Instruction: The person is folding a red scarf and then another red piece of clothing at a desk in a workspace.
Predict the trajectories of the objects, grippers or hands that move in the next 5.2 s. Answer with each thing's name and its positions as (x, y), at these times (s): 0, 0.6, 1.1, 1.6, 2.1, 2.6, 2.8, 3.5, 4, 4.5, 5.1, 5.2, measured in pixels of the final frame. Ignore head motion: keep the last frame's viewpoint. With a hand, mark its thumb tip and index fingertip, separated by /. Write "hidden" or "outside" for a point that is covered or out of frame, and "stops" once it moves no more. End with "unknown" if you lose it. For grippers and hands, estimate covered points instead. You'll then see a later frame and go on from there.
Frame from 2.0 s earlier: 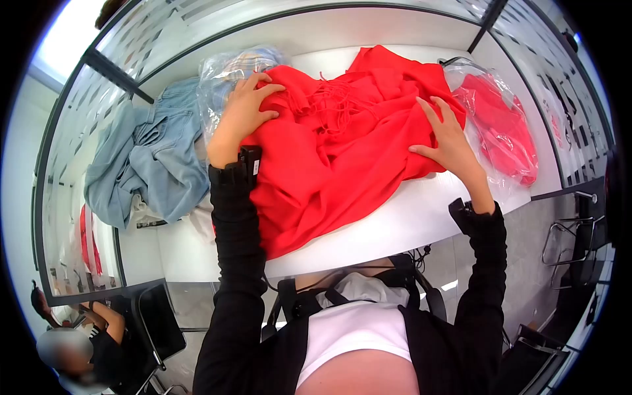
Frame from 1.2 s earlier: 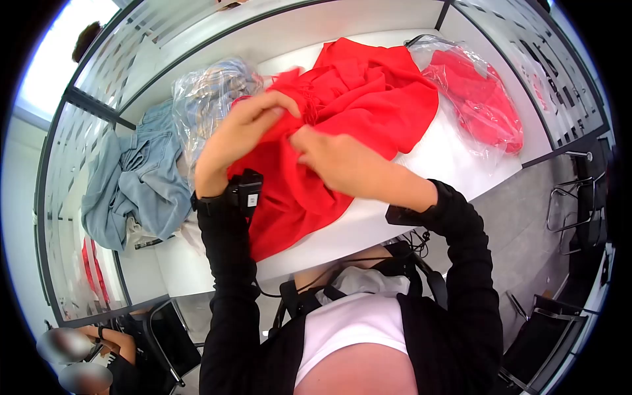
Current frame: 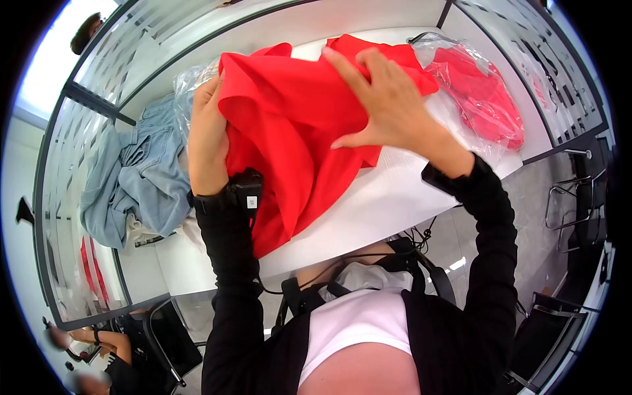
red fringed scarf: (306, 128) (298, 123) (287, 118) (301, 137) (313, 130) (313, 136) (312, 136) (305, 133) (314, 135) (319, 138) (320, 132) (321, 129)
left hand: (230, 72)/(254, 76) (175, 78)/(198, 75) (108, 134)/(126, 122) (231, 84)/(233, 57) (269, 86)/(268, 61) (253, 97)/(240, 90) (248, 95)/(237, 91) (236, 88)/(236, 97) (244, 86)/(252, 90) (278, 103)/(284, 94) (311, 96)/(307, 80) (310, 93)/(305, 83)
right hand: (345, 132)/(337, 55) (436, 45)/(422, 9) (477, 51)/(463, 28) (349, 185)/(327, 176) (332, 97)/(329, 86) (336, 99)/(330, 86) (334, 100)/(327, 83) (354, 96)/(340, 85) (376, 104)/(363, 91) (371, 104)/(365, 97) (320, 89)/(321, 77) (319, 90)/(322, 76)

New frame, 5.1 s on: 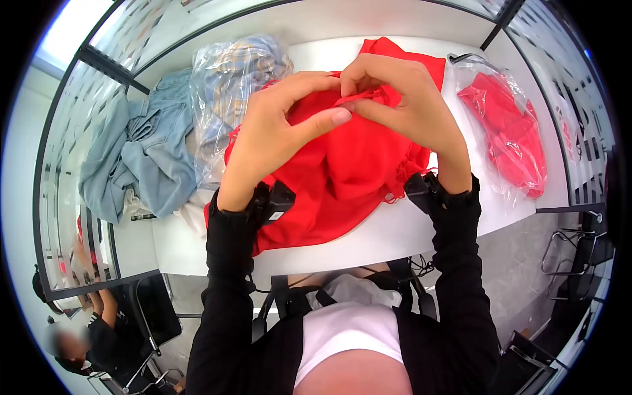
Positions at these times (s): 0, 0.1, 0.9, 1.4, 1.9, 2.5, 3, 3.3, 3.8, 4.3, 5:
red fringed scarf: (341, 153) (342, 150) (348, 151) (351, 150) (347, 152) (345, 154) (349, 160) (348, 163) (357, 159) (379, 168) (375, 158)
left hand: (338, 110)/(337, 89) (338, 106)/(334, 92) (336, 103)/(334, 95) (337, 103)/(336, 96) (336, 104)/(334, 96) (331, 107)/(326, 96) (323, 124)/(320, 113) (306, 199)/(306, 177) (193, 151)/(201, 145) (301, 225)/(309, 188) (204, 139)/(221, 128)
right hand: (351, 104)/(354, 90) (349, 104)/(356, 89) (374, 103)/(369, 100) (379, 101)/(386, 91) (368, 102)/(360, 89) (371, 113)/(359, 100) (378, 96)/(375, 85) (469, 86)/(462, 73) unknown

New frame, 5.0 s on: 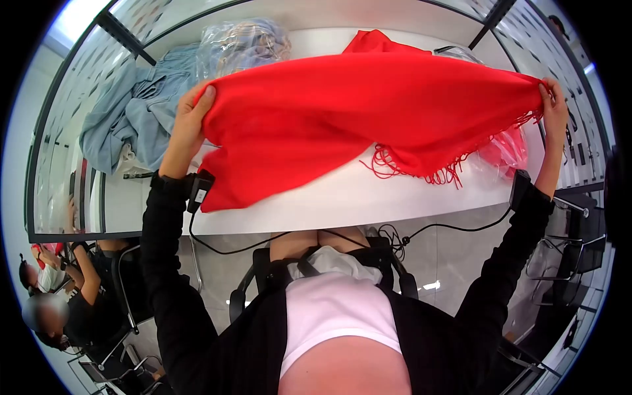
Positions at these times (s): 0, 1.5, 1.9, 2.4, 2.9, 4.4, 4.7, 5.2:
red fringed scarf: (355, 114) (348, 140) (311, 84) (319, 133) (317, 132) (284, 147) (298, 185) (293, 145)
left hand: (210, 87)/(225, 81) (215, 211)/(223, 201) (104, 42)/(106, 32) (231, 227)/(234, 221) (206, 218)/(207, 213) (70, 205)/(77, 203) (113, 251)/(115, 250) (99, 165)/(96, 159)
right hand: (541, 82)/(541, 78) (533, 132)/(532, 127) (539, 64)/(537, 59) (541, 108)/(542, 104) (547, 122)/(547, 117) (573, 125)/(572, 119) (571, 128)/(569, 123) (568, 124)/(567, 118)

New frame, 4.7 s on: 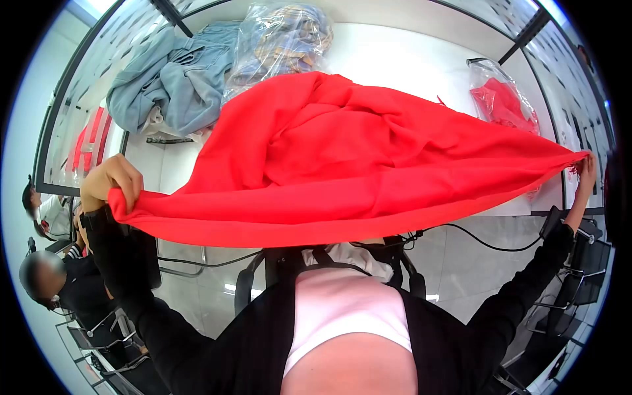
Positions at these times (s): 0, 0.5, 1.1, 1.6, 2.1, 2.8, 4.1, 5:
red fringed scarf: (336, 163) (337, 124) (343, 138) (349, 130) (340, 80) (346, 85) outside (366, 102)
left hand: (130, 207)/(132, 207) (126, 121)/(124, 114) (129, 116)/(129, 117) (127, 96)/(128, 101) (74, 48)/(76, 47) (51, 99)/(47, 97) unknown
right hand: (586, 153)/(585, 148) (584, 148)/(583, 143) (575, 129)/(573, 124) (572, 130)/(571, 126) unknown

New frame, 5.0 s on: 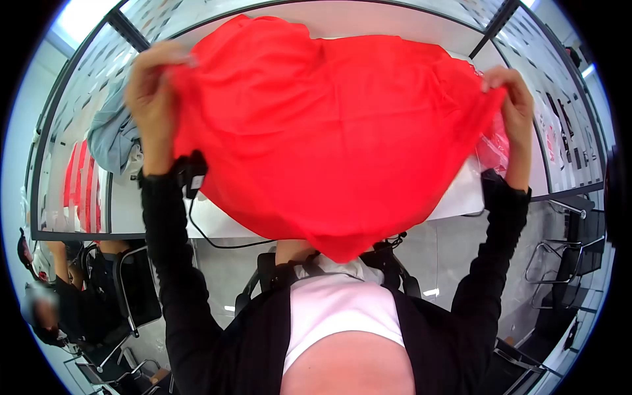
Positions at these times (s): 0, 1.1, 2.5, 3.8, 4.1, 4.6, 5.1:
red fringed scarf: (331, 133) (322, 110) (313, 127) (357, 96) (357, 101) (353, 102) (374, 105)
left hand: (182, 69)/(182, 61) (344, 102)/(343, 92) (333, 221)/(340, 202) (161, 195)/(159, 173) (155, 170)/(144, 166) (128, 132)/(124, 127) (38, 109)/(35, 98)
right hand: (495, 89)/(490, 83) (357, 103)/(351, 85) (373, 64)/(367, 59) unknown

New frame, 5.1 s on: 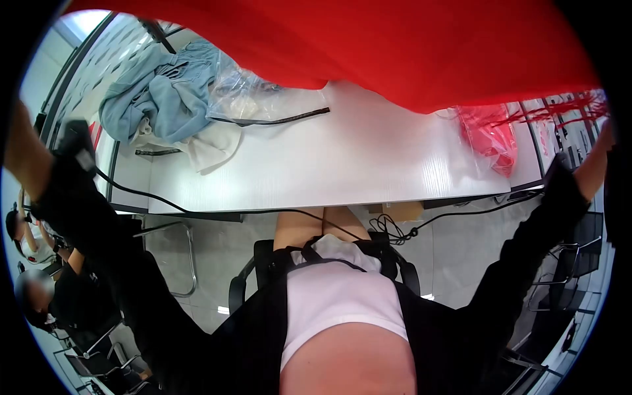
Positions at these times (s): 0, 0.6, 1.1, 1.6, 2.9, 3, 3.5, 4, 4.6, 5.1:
red fringed scarf: (370, 44) (366, 94) (364, 51) (356, 49) (367, 247) (375, 239) (362, 120) (358, 117) (351, 96) (356, 96)
left hand: (68, 53)/(68, 42) (86, 13)/(86, 9) outside outside (152, 302)/(151, 299) (134, 274)/(136, 269) (295, 41)/(296, 36) (305, 51)/(304, 48) (291, 65)/(301, 58) (299, 60)/(308, 52)

